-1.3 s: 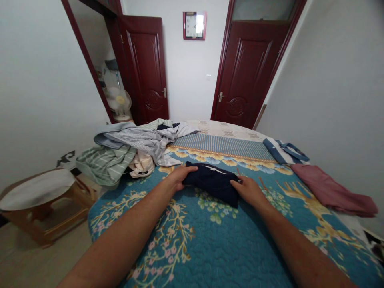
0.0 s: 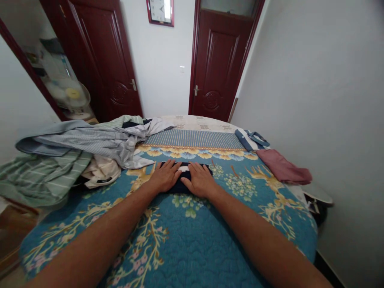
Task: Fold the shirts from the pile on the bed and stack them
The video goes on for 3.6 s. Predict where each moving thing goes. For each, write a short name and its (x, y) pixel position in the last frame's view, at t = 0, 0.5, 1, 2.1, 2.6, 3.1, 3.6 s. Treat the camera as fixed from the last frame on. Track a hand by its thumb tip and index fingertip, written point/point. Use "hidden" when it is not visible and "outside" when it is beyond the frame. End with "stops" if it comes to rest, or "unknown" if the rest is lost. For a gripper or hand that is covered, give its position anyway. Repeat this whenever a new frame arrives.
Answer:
left hand: (180, 172)/(181, 164) (179, 167)/(176, 159) (179, 167)/(171, 159) (182, 181)/(182, 167) (179, 179)/(178, 164) (173, 174)/(168, 163) (161, 165)/(153, 155)
right hand: (182, 178)/(187, 165) (181, 169)/(189, 162) (192, 169)/(198, 162) (183, 179)/(189, 166) (185, 180)/(191, 167) (184, 179)/(192, 165) (200, 171)/(201, 160)

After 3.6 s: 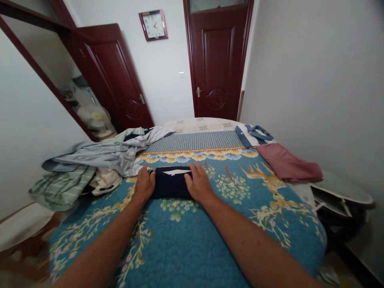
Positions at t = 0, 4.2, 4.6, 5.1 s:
navy shirt with white patch: (172, 182) (239, 175) (185, 200) (185, 200)
light grey striped shirt: (109, 154) (113, 153) (114, 153) (146, 161)
left hand: (154, 171)/(149, 163) (119, 166)/(110, 165) (113, 165)/(109, 163) (171, 189)/(172, 191)
right hand: (188, 174)/(192, 164) (246, 161)/(250, 154) (195, 178)/(198, 174) (187, 179)/(187, 168)

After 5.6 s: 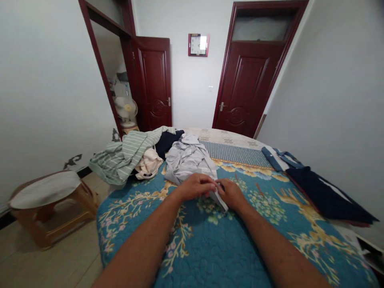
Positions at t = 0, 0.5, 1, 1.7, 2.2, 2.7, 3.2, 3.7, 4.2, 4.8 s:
light grey striped shirt: (189, 161) (201, 165) (206, 168) (204, 166) (204, 165) (204, 164) (204, 164) (194, 160) (195, 163) (197, 164)
left hand: (214, 186)/(216, 187) (183, 176)/(185, 176) (185, 168)/(188, 168) (205, 175)/(199, 183) (195, 160)/(196, 162) (187, 157)/(188, 160) (207, 172)/(206, 175) (170, 155)/(167, 155) (167, 154)/(165, 149) (195, 175)/(195, 169)
right hand: (219, 186)/(215, 182) (238, 173)/(238, 169) (247, 172)/(245, 171) (211, 191)/(207, 191) (214, 184)/(211, 180) (212, 188)/(206, 185) (212, 186)/(207, 186) (231, 181)/(231, 168) (223, 189)/(223, 191) (215, 182)/(213, 183)

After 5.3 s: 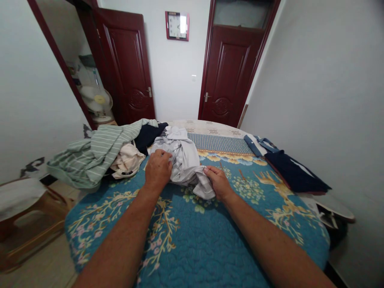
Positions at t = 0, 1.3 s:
light grey striped shirt: (181, 158) (179, 168)
left hand: (171, 161)/(172, 157) (172, 171)/(179, 159)
right hand: (203, 169)/(200, 170) (197, 175)/(192, 176)

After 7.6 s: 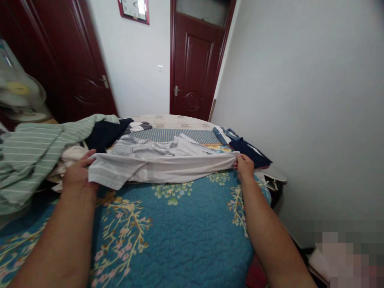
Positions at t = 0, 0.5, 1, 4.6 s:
light grey striped shirt: (163, 160) (162, 160) (172, 162) (171, 195)
right hand: (236, 154)/(235, 154) (236, 153)/(236, 154) (244, 156)/(243, 154) (270, 161)/(270, 163)

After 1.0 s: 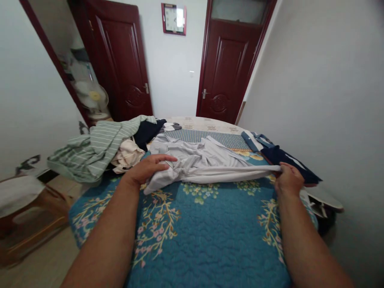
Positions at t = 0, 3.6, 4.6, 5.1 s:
light grey striped shirt: (201, 162) (200, 192) (189, 117) (199, 153)
right hand: (282, 166)/(281, 164) (324, 176)/(323, 179) (277, 123)/(277, 119) (263, 171)/(263, 165)

